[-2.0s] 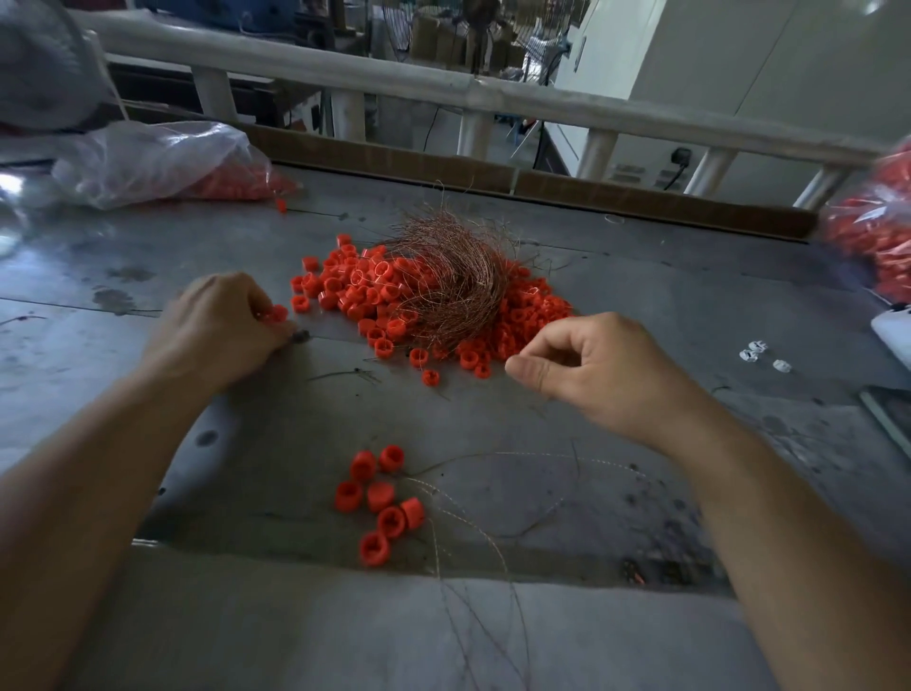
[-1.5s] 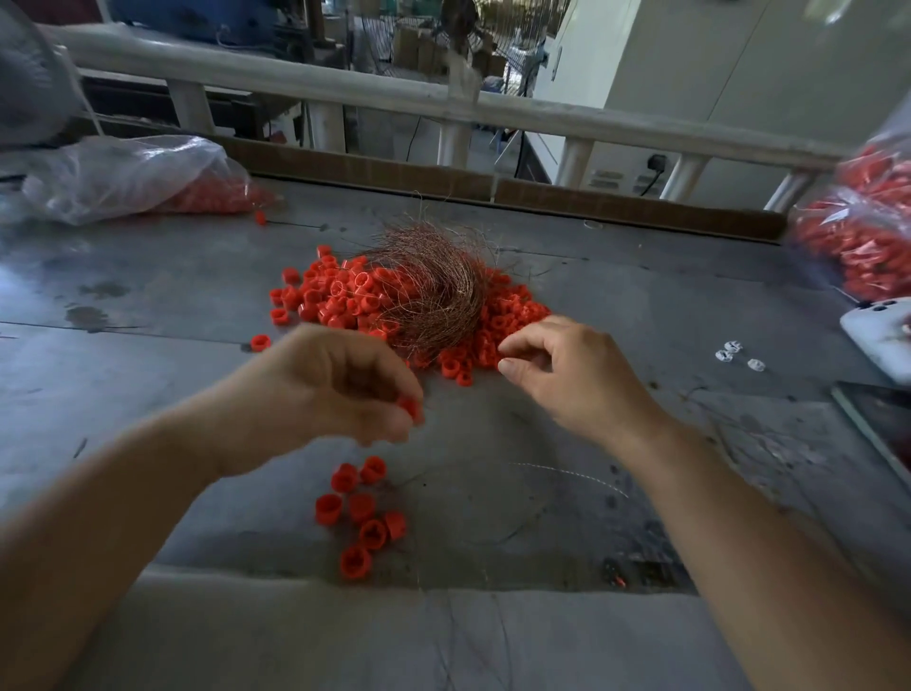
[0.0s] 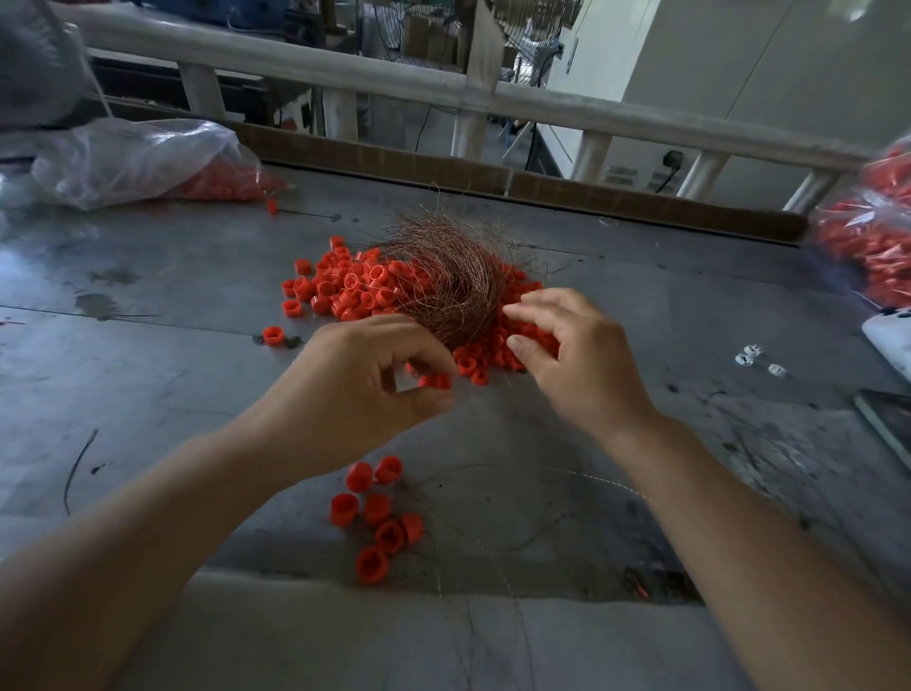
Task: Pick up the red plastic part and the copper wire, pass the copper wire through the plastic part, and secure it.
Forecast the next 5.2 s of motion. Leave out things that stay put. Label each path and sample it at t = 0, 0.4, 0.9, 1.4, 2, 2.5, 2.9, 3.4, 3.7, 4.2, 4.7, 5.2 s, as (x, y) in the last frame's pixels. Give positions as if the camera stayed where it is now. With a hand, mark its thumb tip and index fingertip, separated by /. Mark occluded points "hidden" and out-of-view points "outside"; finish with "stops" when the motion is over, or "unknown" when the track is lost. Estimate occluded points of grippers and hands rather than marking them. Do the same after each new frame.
red plastic cap: (443, 382) (438, 377) (440, 389) (442, 401) (458, 409) (449, 397) (449, 402) (447, 407) (452, 407) (453, 409) (435, 375) (441, 329)
thin copper wire strand: hidden hidden hidden hidden hidden (471, 307) (473, 308) (501, 297) (480, 306) (472, 310) (477, 321) (484, 334)
left hand: (469, 405)/(471, 388) (447, 392)/(458, 367) (455, 404)/(468, 378) (459, 416)/(470, 391) (466, 424)/(482, 402) (460, 417)/(473, 390) (459, 416)/(474, 390) (458, 422)/(473, 396) (462, 422)/(476, 398) (461, 426)/(476, 402) (460, 393)/(470, 370) (457, 380)/(456, 331)
right hand: (509, 333)/(504, 302) (463, 366)/(456, 318) (493, 315)/(476, 306) (493, 302)/(500, 346) (482, 342)/(460, 325) (491, 301)/(485, 302) (497, 302)/(489, 293) (552, 269)/(552, 262) (504, 325)/(492, 289) (489, 306)/(478, 300) (711, 201)/(729, 197) (485, 339)/(487, 320)

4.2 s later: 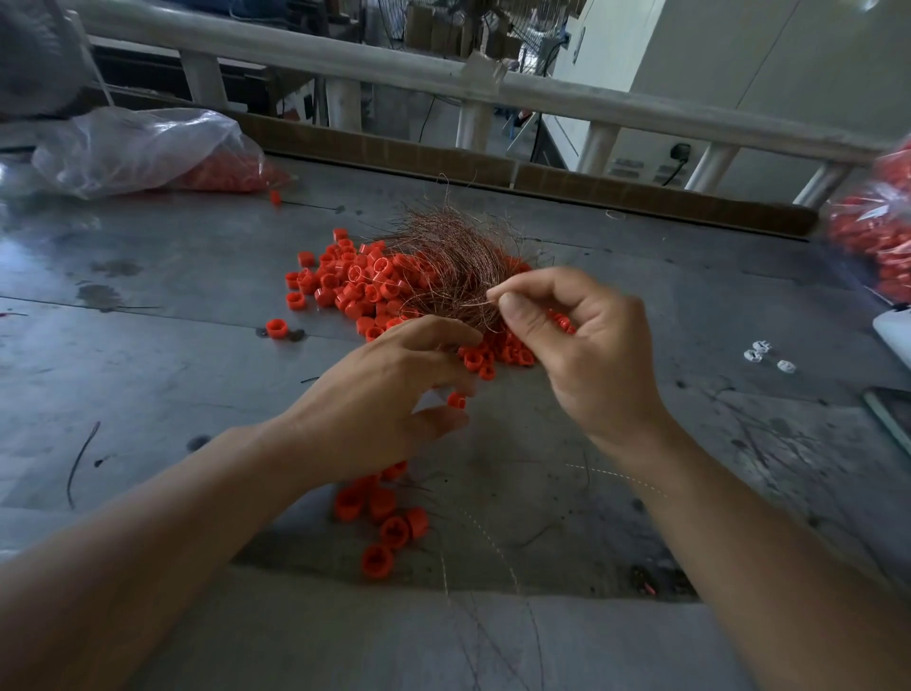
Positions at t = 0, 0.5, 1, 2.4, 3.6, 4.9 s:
red plastic cap: (457, 402) (439, 366) (445, 324) (460, 339) (466, 350) (463, 342)
thin copper wire strand: (477, 301) (482, 312) (489, 325) (483, 349) (553, 432) (485, 337)
left hand: (465, 419)/(480, 395) (465, 386)/(475, 362) (463, 371)/(461, 322) (459, 378)/(477, 331) (450, 383)/(485, 346) (444, 379)/(478, 332)
right hand: (495, 297)/(483, 291) (725, 189)/(745, 185) (491, 331)/(493, 311) (474, 351)/(501, 331) (459, 370)/(500, 336) (472, 341)/(526, 332)

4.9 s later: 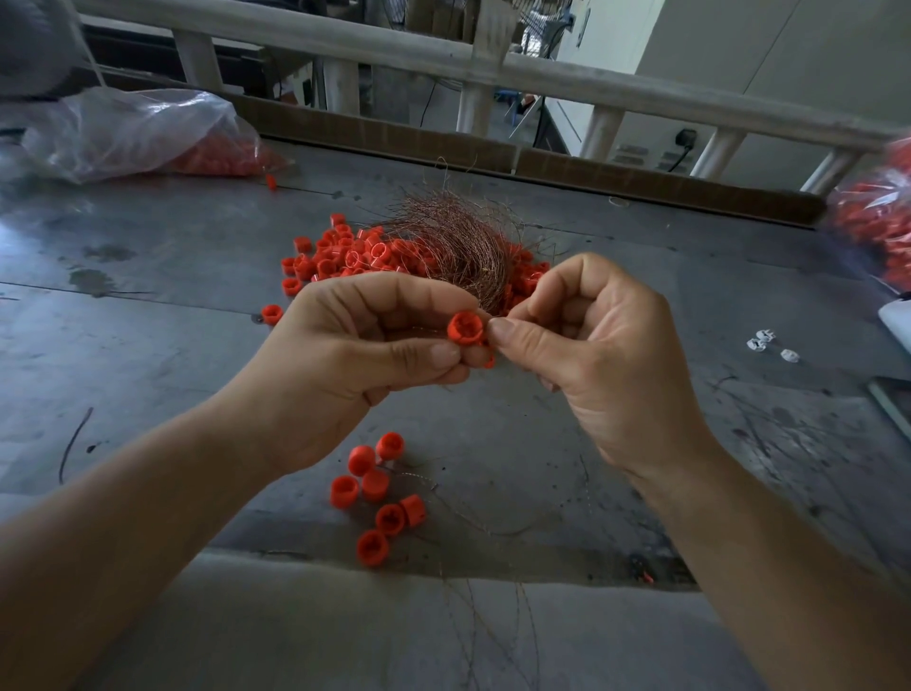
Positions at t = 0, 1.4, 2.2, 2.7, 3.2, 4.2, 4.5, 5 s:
red plastic cap: (465, 328) (463, 324) (464, 332) (467, 342) (467, 344) (467, 344) (462, 351) (454, 346)
thin copper wire strand: (488, 322) (500, 366) (497, 377) (492, 410) (493, 416) (480, 416) (475, 413) (464, 413)
small red plastic insert: hidden hidden hidden (515, 321) (503, 334) (492, 336) (474, 348) (465, 344)
left hand: (446, 366)/(482, 317) (446, 354)/(481, 321) (452, 363)/(483, 324) (453, 367)/(489, 334) (457, 369)/(494, 335) (452, 367)/(490, 333) (459, 374)/(491, 339) (450, 371)/(480, 336)
right hand: (475, 327)/(531, 317) (569, 294)/(582, 288) (589, 311)/(597, 304) (521, 314)/(504, 315) (506, 354)/(486, 330) (490, 333)/(478, 317) (462, 344)/(458, 337) (451, 357)/(446, 321)

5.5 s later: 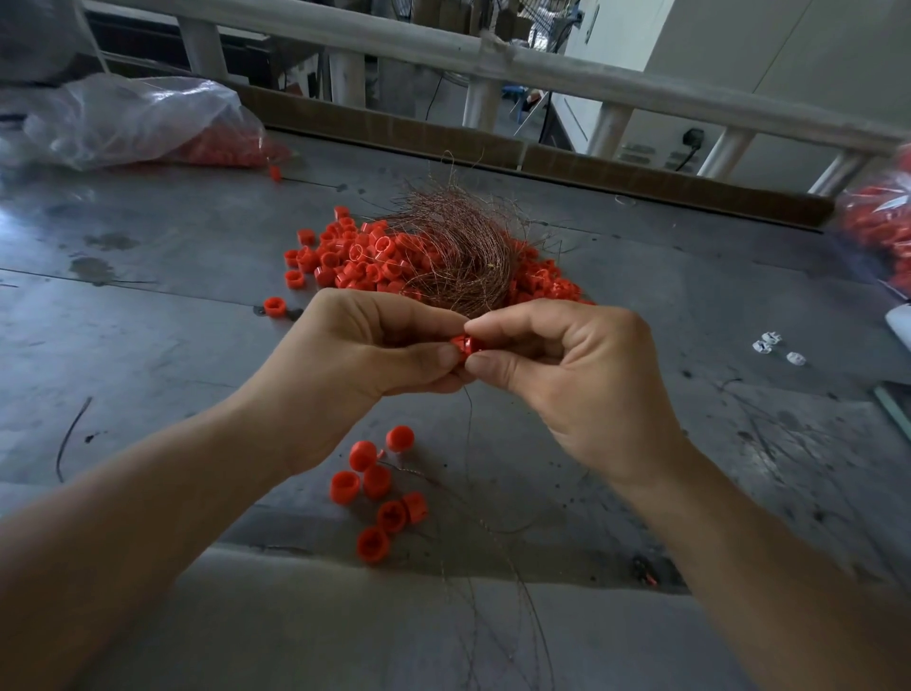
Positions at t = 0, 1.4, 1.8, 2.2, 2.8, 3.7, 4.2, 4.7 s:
red plastic cap: (464, 346) (486, 365) (479, 370) (459, 391) (428, 422) stops
red plastic cap: (275, 306) (275, 306) (275, 306) (275, 306) hidden hidden (438, 361) (461, 357)
thin copper wire strand: (470, 419) (481, 448) (504, 467) hidden hidden (526, 443) stops
left hand: (457, 370)/(494, 330) (500, 382)/(506, 305) (495, 409)/(506, 275) (489, 377)/(503, 306) (379, 274)/(408, 252) (288, 294)/(293, 286) (450, 381)/(471, 365) (475, 372)/(487, 356)
right hand: (453, 362)/(453, 316) (455, 386)/(448, 364) (460, 379)/(453, 378) (454, 380)/(440, 327) (456, 382)/(465, 389) (482, 367)/(494, 382) (497, 343)/(493, 338) (495, 303)/(493, 289)

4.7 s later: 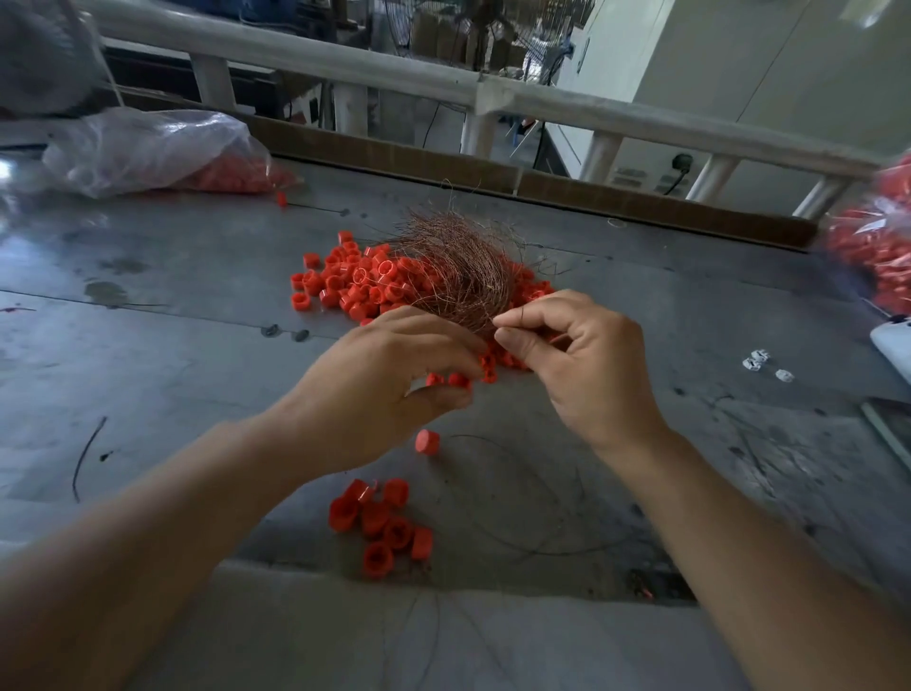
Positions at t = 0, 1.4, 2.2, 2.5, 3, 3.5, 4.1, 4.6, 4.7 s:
red plastic cap: (458, 380) (452, 333) (464, 340) (472, 339) (469, 341) (472, 343) (474, 353) (468, 345) (469, 345)
thin copper wire strand: (485, 326) (506, 326) (482, 348) (490, 344) (490, 343) (498, 361) (500, 380) (501, 393) (502, 394)
left hand: (472, 394)/(483, 378) (454, 371)/(475, 314) (470, 382)/(491, 331) (479, 396)/(491, 317) (471, 369)/(486, 310) (456, 374)/(491, 330) (462, 382)/(493, 349) (457, 370)/(484, 340) (455, 376)/(487, 348)
right hand: (490, 328)/(488, 314) (536, 299)/(554, 288) (477, 351)/(476, 361) (484, 345)/(486, 359) (487, 345)/(488, 362) (505, 352)/(517, 334) (497, 346)/(520, 335) (541, 352)/(536, 333) (537, 355)/(537, 339)

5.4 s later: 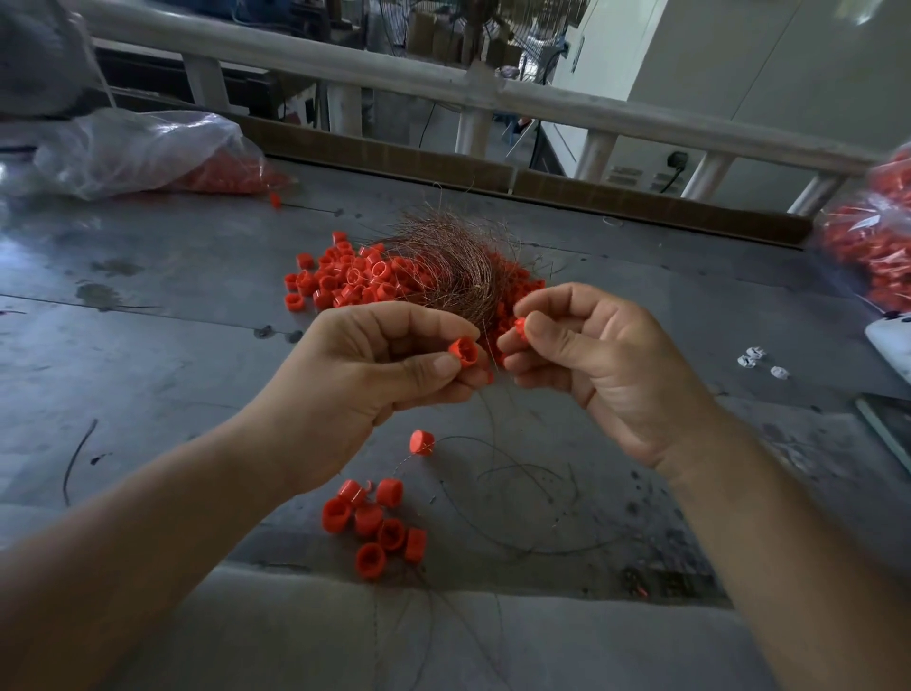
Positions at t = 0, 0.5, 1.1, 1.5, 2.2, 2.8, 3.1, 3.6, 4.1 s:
red plastic cap: (463, 352) (459, 351) (460, 359) (459, 364) (459, 370) (460, 377) (462, 379) (453, 363) (468, 381)
thin copper wire strand: (490, 417) (482, 423) (479, 434) (476, 440) (474, 449) (468, 459) (471, 460) (476, 474) (504, 496)
small red plastic insert: (521, 328) (479, 345) (468, 358) (467, 364) (465, 370) (465, 377) (467, 377) hidden hidden
left hand: (450, 375)/(485, 342) (453, 375)/(475, 341) (457, 384)/(471, 348) (458, 387)/(485, 355) (450, 399)/(480, 367) (448, 400)/(485, 373) (455, 399)/(490, 364) (484, 392)/(486, 308) (486, 404)/(490, 291)
right hand: (527, 327)/(514, 319) (478, 360)/(468, 323) (462, 367)/(466, 305) (460, 372)/(460, 326) (455, 379)/(458, 350) (453, 389)/(460, 335) (454, 390)/(454, 339) (450, 378)/(442, 384) (426, 366)/(447, 387)

